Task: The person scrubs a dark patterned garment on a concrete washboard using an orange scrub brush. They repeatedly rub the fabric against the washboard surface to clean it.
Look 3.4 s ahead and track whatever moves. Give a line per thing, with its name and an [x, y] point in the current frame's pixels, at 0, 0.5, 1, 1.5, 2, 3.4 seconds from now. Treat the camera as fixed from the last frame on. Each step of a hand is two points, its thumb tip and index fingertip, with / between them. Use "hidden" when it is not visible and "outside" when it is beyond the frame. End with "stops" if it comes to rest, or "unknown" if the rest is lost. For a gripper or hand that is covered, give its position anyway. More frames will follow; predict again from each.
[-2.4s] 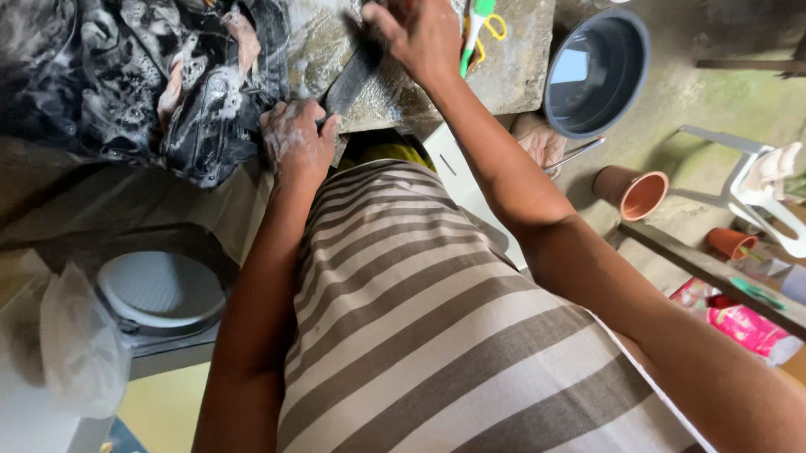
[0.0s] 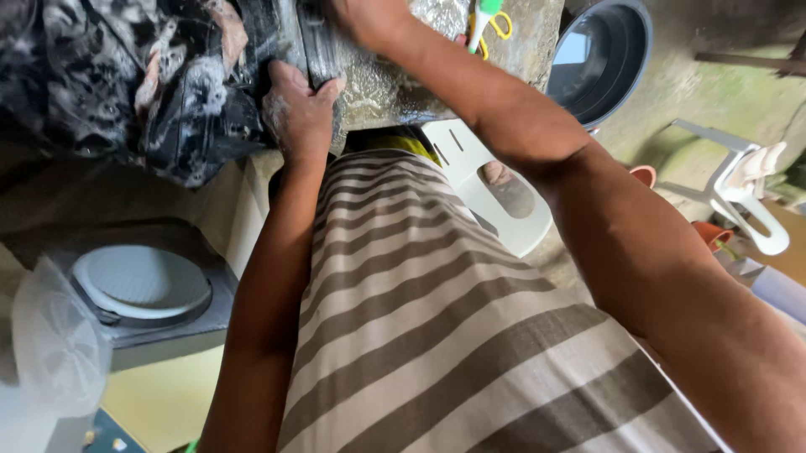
dark soapy fabric bag with straps: [145, 78] [148, 80] [137, 76] [123, 74] [145, 36] [191, 87]
orange scrub brush: hidden [312, 25] outside [350, 34] outside [398, 33]
left hand: [339, 83]/[302, 83] [346, 91]/[307, 76] [361, 143]/[338, 99] [294, 35]/[302, 21] outside [358, 98]/[348, 109]

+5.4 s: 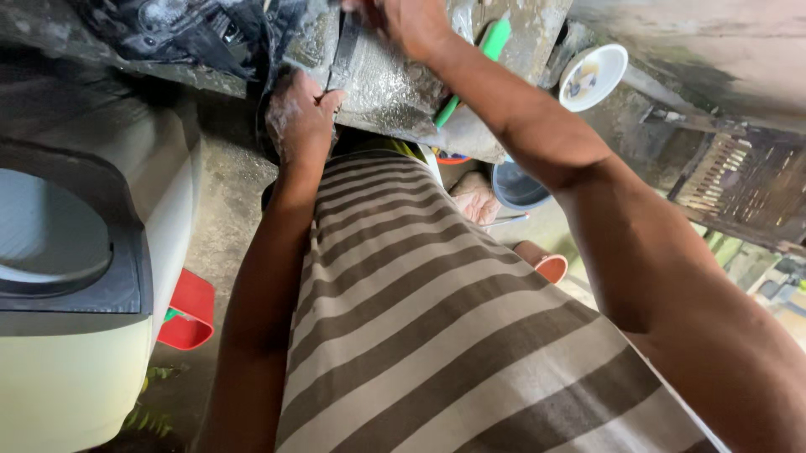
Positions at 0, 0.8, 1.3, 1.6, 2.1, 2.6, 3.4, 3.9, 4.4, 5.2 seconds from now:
dark soapy fabric bag with straps: [189, 28] [161, 47] [187, 43] [183, 38] [182, 45] [206, 36] [195, 35] outside outside outside
orange scrub brush: hidden [399, 37] [341, 13] [311, 1] [290, 1] [329, 80] [319, 56] [392, 6] [481, 12] [481, 12]
left hand: [342, 102]/[315, 102] [343, 59]/[316, 49] [358, 114]/[332, 132] [363, 120]/[343, 135] [365, 124]/[343, 140] [367, 124]/[348, 133] [361, 120]/[339, 130] [329, 115]/[310, 109] [84, 91]/[42, 14] unknown
right hand: [364, 27]/[357, 2] [394, 24]/[399, 15] [340, 49]/[327, 19] [336, 24]/[354, 14] [339, 36]/[351, 14] [340, 73]/[324, 39] [340, 72]/[334, 43] [373, 20]/outside outside [402, 51]/[382, 51]

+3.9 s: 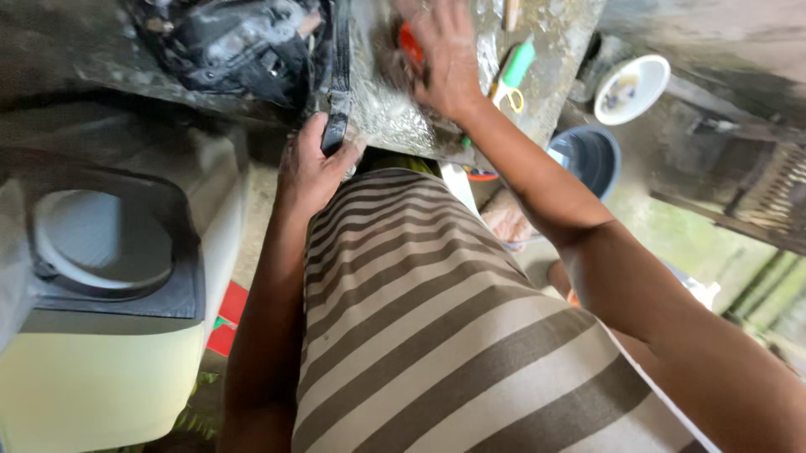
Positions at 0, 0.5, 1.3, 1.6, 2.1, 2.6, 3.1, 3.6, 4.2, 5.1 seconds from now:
dark soapy fabric bag with straps: [227, 48] [290, 10] [264, 20] [261, 21] [232, 30] [254, 27] [236, 26] [230, 8] [225, 12] outside
orange scrub brush: [413, 44] [498, 43] [498, 43] [498, 43] [460, 36] [462, 41] [491, 45] [415, 18] [359, 27] [366, 23]
left hand: [358, 144]/[341, 138] [149, 142]/[120, 84] unknown
right hand: [399, 53]/[399, 2] [359, 26]/[367, 26] [427, 80]/[408, 81] [417, 72]/[398, 76] [431, 63]/[449, 42] [441, 73]/[471, 27] [453, 60]/[470, 50] [375, 60]/[404, 30] [365, 75]/[380, 25] [365, 68]/[384, 19]

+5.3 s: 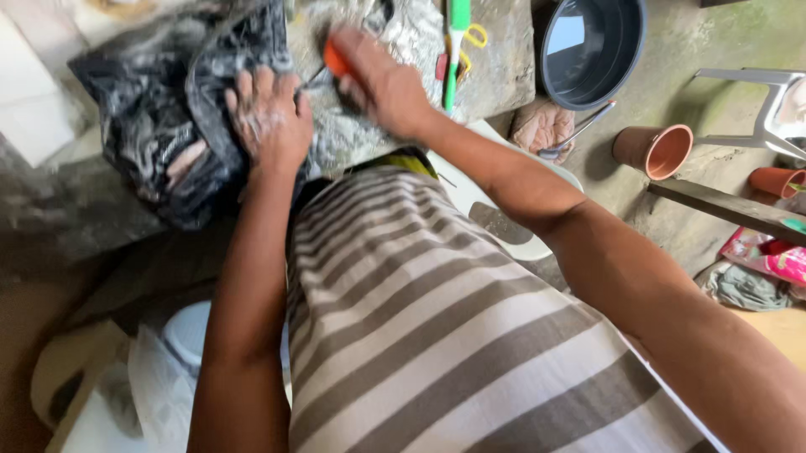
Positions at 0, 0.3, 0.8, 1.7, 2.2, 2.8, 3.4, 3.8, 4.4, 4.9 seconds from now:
dark soapy fabric bag with straps: [183, 111] [187, 108] [184, 101] [187, 102] [205, 107] [191, 118] [204, 110] [233, 99] [218, 103] [209, 118]
orange scrub brush: [340, 57] [385, 47] [369, 46] [388, 74] [375, 72] [355, 29] [345, 60] [385, 107] [368, 53] [385, 44]
left hand: [307, 96]/[292, 83] [347, 87]/[326, 68] [350, 92]/[335, 96] [318, 45]/[313, 16] [362, 102]/[352, 79] [366, 109]/[355, 89] [256, 131]/[252, 124] [275, 104]/[257, 127] [320, 81]/[304, 61] [288, 91]/[279, 76]
right hand: [348, 74]/[341, 23] [376, 62]/[390, 9] [367, 53]/outside [388, 100]/[381, 48] [357, 91]/[363, 36] [356, 49]/[373, 24] [352, 93]/[334, 25] [412, 141]/[363, 98] [367, 74]/[372, 43] [355, 46]/[367, 52]

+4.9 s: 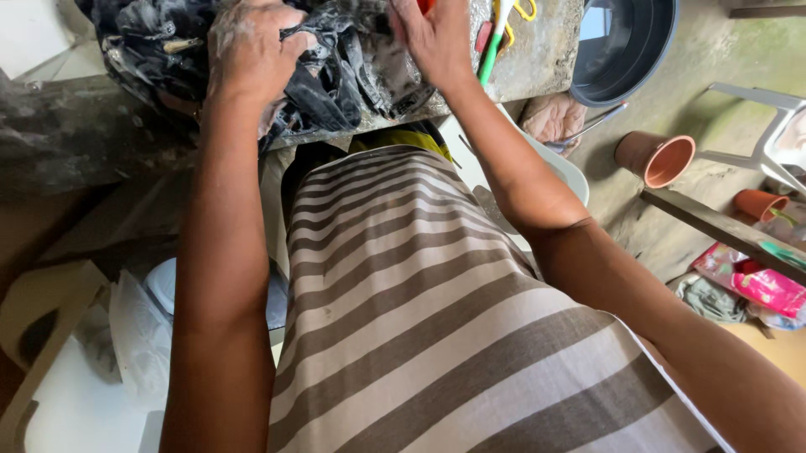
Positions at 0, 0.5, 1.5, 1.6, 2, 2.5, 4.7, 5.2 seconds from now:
dark soapy fabric bag with straps: [208, 53] [198, 42] [184, 36] [183, 39] [181, 39] [182, 31] [176, 30] [155, 61]
orange scrub brush: [418, 6] [316, 14] hidden hidden hidden hidden hidden [394, 6]
left hand: [301, 39]/[293, 19] [305, 48]/[305, 27] [332, 46]/[318, 19] [332, 46]/[317, 23] [345, 53]/[324, 33] [348, 38]/[331, 28] [301, 64]/[292, 67] [294, 83]/[273, 66]
right hand: [385, 2]/[395, 10] [336, 10]/outside unknown

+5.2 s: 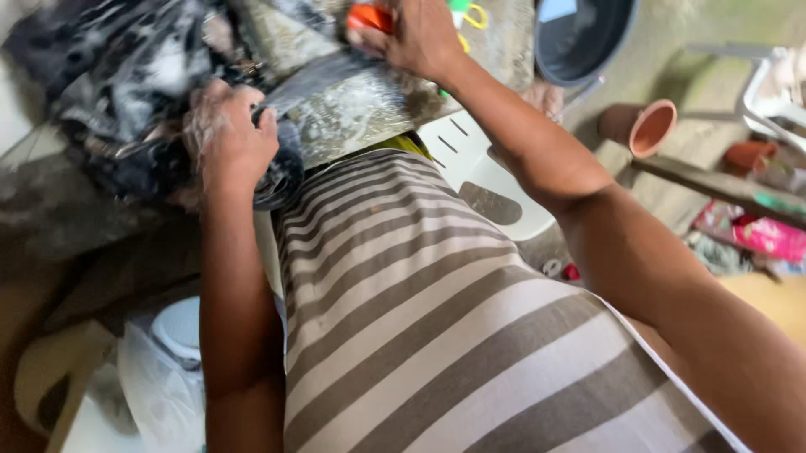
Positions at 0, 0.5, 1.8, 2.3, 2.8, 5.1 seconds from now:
dark soapy fabric bag with straps: [139, 94] [135, 86] [142, 87] [140, 105] [152, 86] [208, 139]
orange scrub brush: [371, 23] [371, 14] [407, 69] [369, 68] [374, 66] hidden
left hand: [279, 105]/[257, 90] [317, 93]/[296, 89] [253, 112]/[244, 94] [249, 111]/[234, 99] [245, 104]/[241, 92] [248, 96]/[245, 102]
right hand: [374, 30]/[392, 18] [350, 23]/[368, 22] [391, 84]/[403, 55] [375, 93]/[360, 52] [379, 88]/[363, 50] [198, 83]/[206, 81]

